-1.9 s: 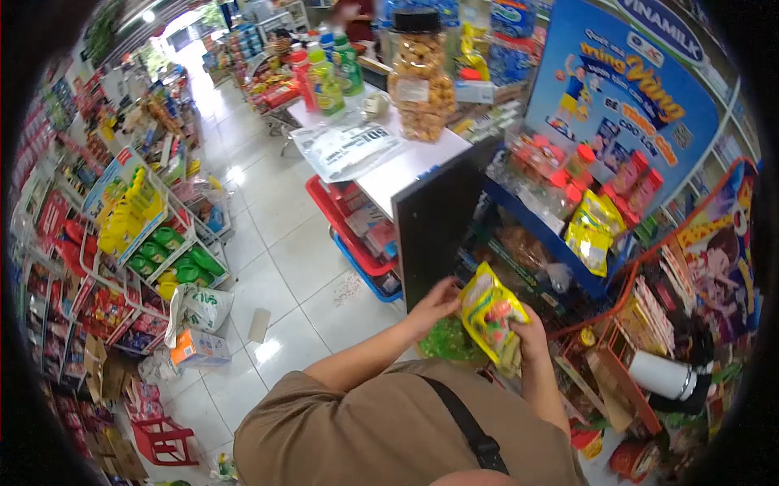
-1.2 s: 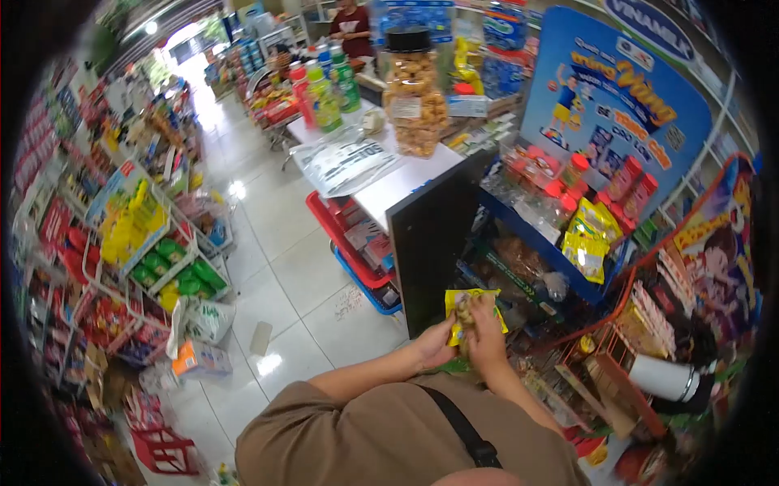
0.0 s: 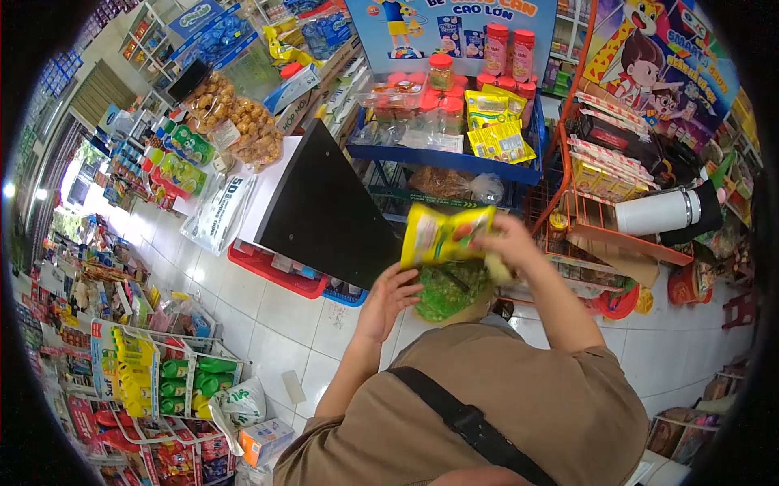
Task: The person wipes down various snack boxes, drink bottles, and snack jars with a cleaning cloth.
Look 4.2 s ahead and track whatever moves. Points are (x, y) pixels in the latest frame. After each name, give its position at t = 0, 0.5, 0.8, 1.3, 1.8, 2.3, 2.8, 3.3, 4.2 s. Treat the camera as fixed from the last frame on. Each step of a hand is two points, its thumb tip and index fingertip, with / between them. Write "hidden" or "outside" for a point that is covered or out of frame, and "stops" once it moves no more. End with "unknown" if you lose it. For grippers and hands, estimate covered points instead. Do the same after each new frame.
yellow snack packet: (447, 234) (509, 144) (506, 142) (504, 142) (505, 141) (505, 142) (506, 146) (499, 140) (512, 144)
olive green cleaning cloth: (497, 266) (544, 175) (538, 187) (537, 192) (540, 193) (540, 191) (541, 190) (544, 182) (573, 196)
small jar with red lid: (441, 72) (441, 72) (441, 72) (441, 72) (441, 72) (441, 72) (441, 72) (457, 93) (506, 170)
left hand: (380, 278)/(402, 266) (380, 290)/(396, 285) (393, 288)/(405, 283) outside/(159, 476) unknown
right hand: (477, 240)/(471, 226) (526, 147)/(534, 135) (518, 163)/(520, 149) (518, 171)/(517, 163) (520, 171)/(519, 163) (527, 170)/(523, 167) (519, 168)/(519, 160) (528, 155)/(528, 149) (575, 143)/(559, 136)

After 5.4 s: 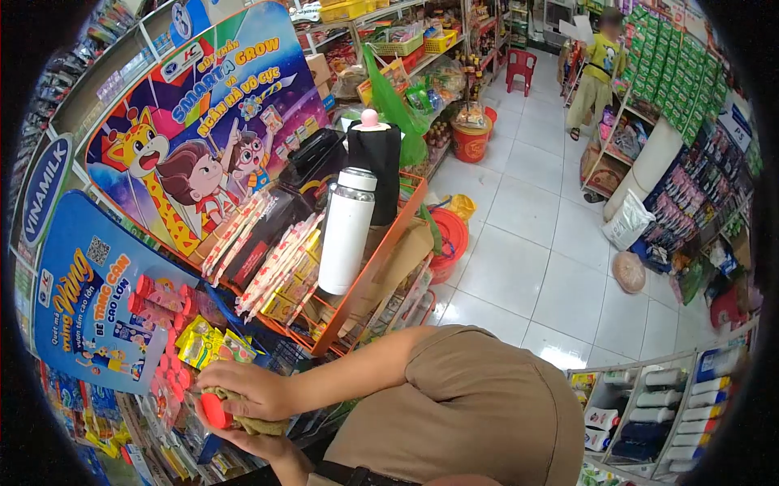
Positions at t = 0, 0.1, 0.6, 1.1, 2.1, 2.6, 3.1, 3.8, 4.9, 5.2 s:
olive green cleaning cloth: (256, 420) (259, 426) (250, 421) (254, 391) (257, 386) (250, 442) (256, 436) (254, 444) (254, 371) (254, 368)
small jar with red lid: (217, 409) (222, 413) (215, 415) (264, 415) (259, 413) (253, 437) (248, 460) (240, 463) (176, 397) (158, 359)
left hand: (219, 433)/(197, 397) (222, 444)/(201, 399) (218, 436)/(187, 407) (263, 426)/(247, 408) (262, 420)/(237, 405) (218, 441)/(229, 410) outside/(229, 456) (233, 477)/(217, 455) (184, 396)/(160, 399) (161, 358)/(145, 360)
right hand: (222, 405)/(204, 385) (223, 405)/(209, 394) (231, 402)/(208, 384) (220, 369)/(217, 376) (234, 364)/(227, 371) (238, 437)/(221, 427) (217, 429)/(219, 429) (217, 434)/(225, 439) (249, 377)/(242, 359) (247, 375)/(245, 356)

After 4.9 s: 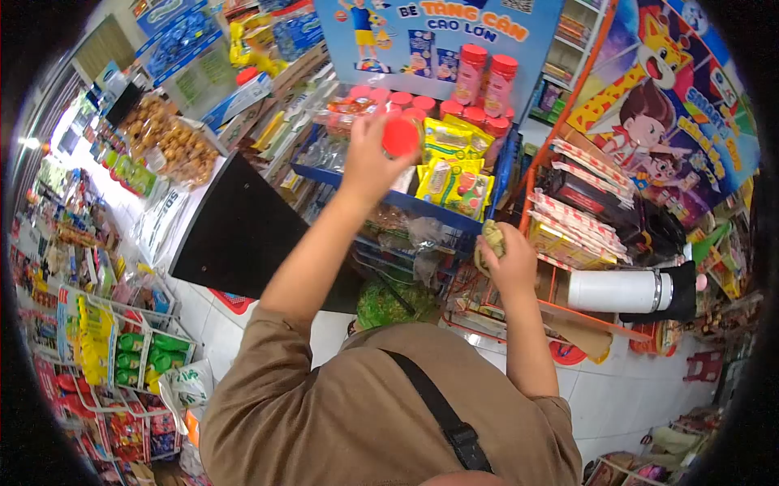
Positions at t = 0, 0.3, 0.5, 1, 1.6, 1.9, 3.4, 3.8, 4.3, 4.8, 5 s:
olive green cleaning cloth: (491, 243) (489, 239) (491, 237) (493, 236) (475, 249) (538, 234) (536, 283) (460, 316) (559, 281) (507, 274) (485, 256)
small jar with red lid: (399, 137) (415, 95) stops
pink bottle with red cap: (469, 74) (469, 74) (469, 74) (458, 74) (461, 178) (495, 225) (478, 302) (452, 259) (472, 253) (474, 321) (450, 324)
left hand: (417, 154)/(394, 119) (428, 103)/(411, 80) (437, 88)/(426, 63) (468, 99)/(454, 80) (450, 198)/(461, 167) (505, 281)/(492, 211) (447, 337)/(483, 284) (449, 304)/(440, 218) (479, 281)/(489, 247) (500, 353)/(499, 287) (488, 310)/(482, 288)
right hand: (481, 239)/(498, 225) (481, 234)/(496, 223) (483, 232)/(498, 223) (487, 233)/(502, 219) (463, 248)/(495, 197) (536, 240)/(542, 185) (564, 271)/(534, 242) (448, 328)/(476, 233) (561, 311)/(571, 224) (519, 292)/(499, 237) (501, 263)/(478, 235)

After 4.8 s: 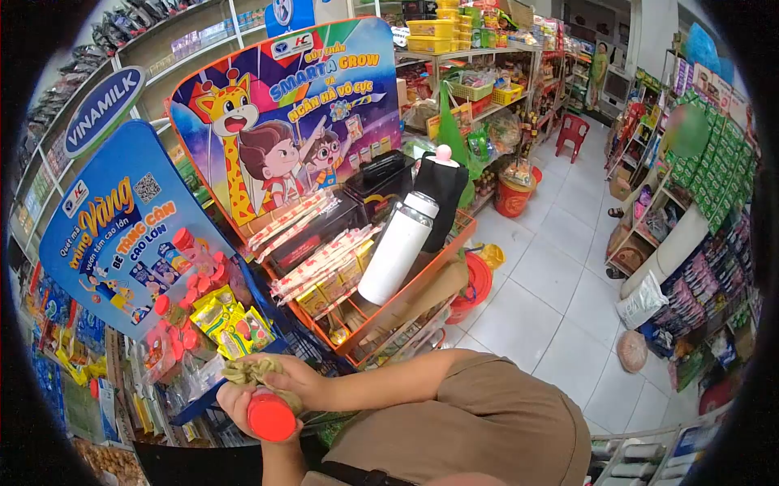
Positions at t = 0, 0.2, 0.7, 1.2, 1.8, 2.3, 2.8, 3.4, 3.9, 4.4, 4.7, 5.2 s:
olive green cleaning cloth: (258, 373) (248, 375) (277, 357) (294, 358) (293, 358) (298, 340) (264, 397) hidden hidden (220, 412) (247, 387) (227, 392)
pink bottle with red cap: (269, 414) (278, 425) (194, 359) (170, 277) (173, 271) stops
pink bottle with red cap: (194, 250) (194, 250) (194, 250) (194, 250) (187, 252) (219, 315) (245, 420) (262, 440) (245, 467) (259, 417) (268, 381) (226, 374)
left hand: (296, 415)/(244, 390) (277, 399)/(253, 395) (203, 362)/(185, 351) (165, 271)/(160, 271) (188, 249)/(171, 238) (221, 323)/(196, 306) (239, 421)/(221, 412) (260, 448)/(246, 445) (212, 467)/(203, 461) (231, 428)/(244, 412) (249, 398)/(264, 382) (244, 399)/(238, 383)
right hand: (266, 377)/(239, 359) (253, 371)/(237, 368) (281, 370)/(275, 346) (299, 368)/(290, 346) (305, 368)/(290, 347) (301, 353)/(294, 323) (261, 408)/(250, 392) (251, 436)/(254, 441) (216, 456)/(212, 449) (237, 436)/(221, 406) (250, 401)/(230, 381) (260, 411)/(231, 404)

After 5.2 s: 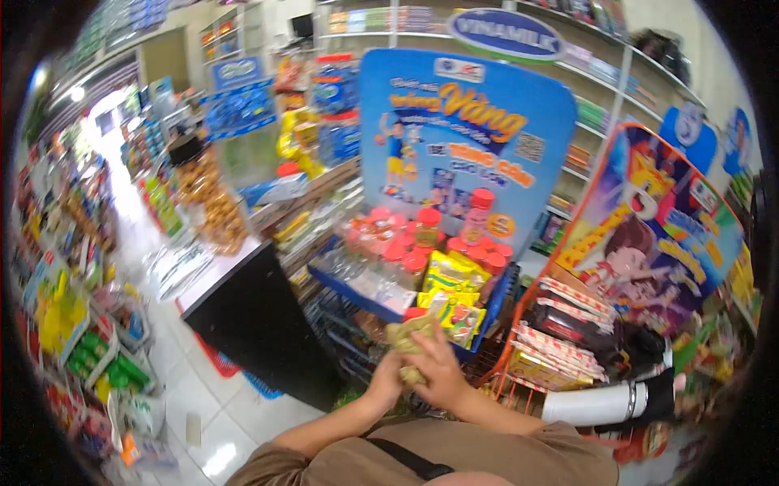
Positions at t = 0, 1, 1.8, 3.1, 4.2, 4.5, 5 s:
olive green cleaning cloth: (410, 343) (421, 337) (464, 348) (460, 363) (417, 408) (394, 381) (386, 371)
pink bottle with red cap: (415, 323) (410, 376) (443, 360) (452, 337) (433, 379) (418, 366) (476, 259)
left hand: (404, 355)/(417, 342) (404, 347)/(417, 331) (443, 372)/(436, 332) (437, 359)/(442, 331) (416, 389)/(421, 367) (403, 381)/(397, 363) (375, 377)/(371, 365)
right hand: (406, 380)/(403, 354) (412, 372)/(418, 334) (462, 346)/(477, 319) (437, 368)/(457, 341) (439, 384)/(446, 341) (409, 377)/(423, 342) (464, 245)/(487, 237)

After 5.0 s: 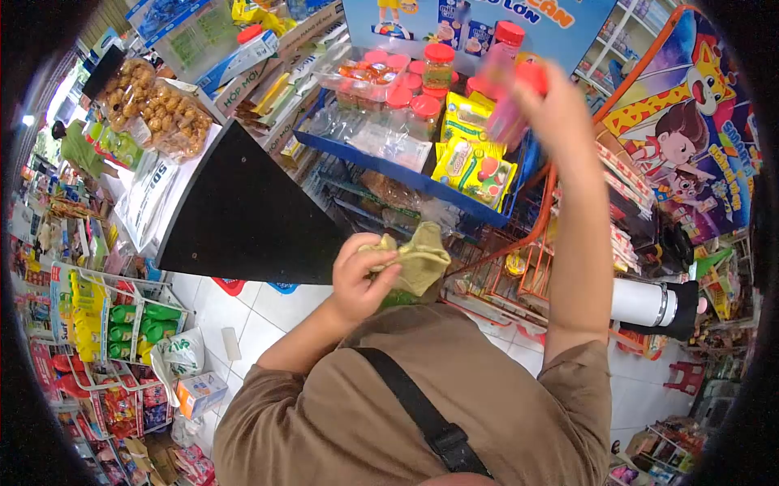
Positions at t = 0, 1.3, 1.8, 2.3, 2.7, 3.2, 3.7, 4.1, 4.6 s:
olive green cleaning cloth: (411, 259) (318, 291) (336, 302) (407, 339) (401, 408) (361, 436) (291, 468) (297, 447) (286, 454)
pink bottle with red cap: (516, 103) (528, 65) stops
yellow snack packet: (470, 120) (451, 136) (462, 83) (367, 327) (355, 393) (317, 427) (294, 451) (317, 447) (308, 448)
left hand: (399, 268)/(392, 254) (316, 295)/(310, 280) (325, 283)/(331, 270) (362, 344)/(366, 314) (381, 401)/(371, 377) (324, 442)/(323, 427) (315, 467)/(295, 448) (303, 460)/(308, 442) (294, 458)/(310, 440)
right hand: (505, 83)/(530, 77) (459, 113)/(465, 104) (491, 83)/(494, 76) (361, 312)/(359, 304) (347, 406)/(332, 400) (362, 435)/(339, 412) (321, 474)/(294, 472) (322, 456)/(303, 451) (315, 466)/(297, 464)

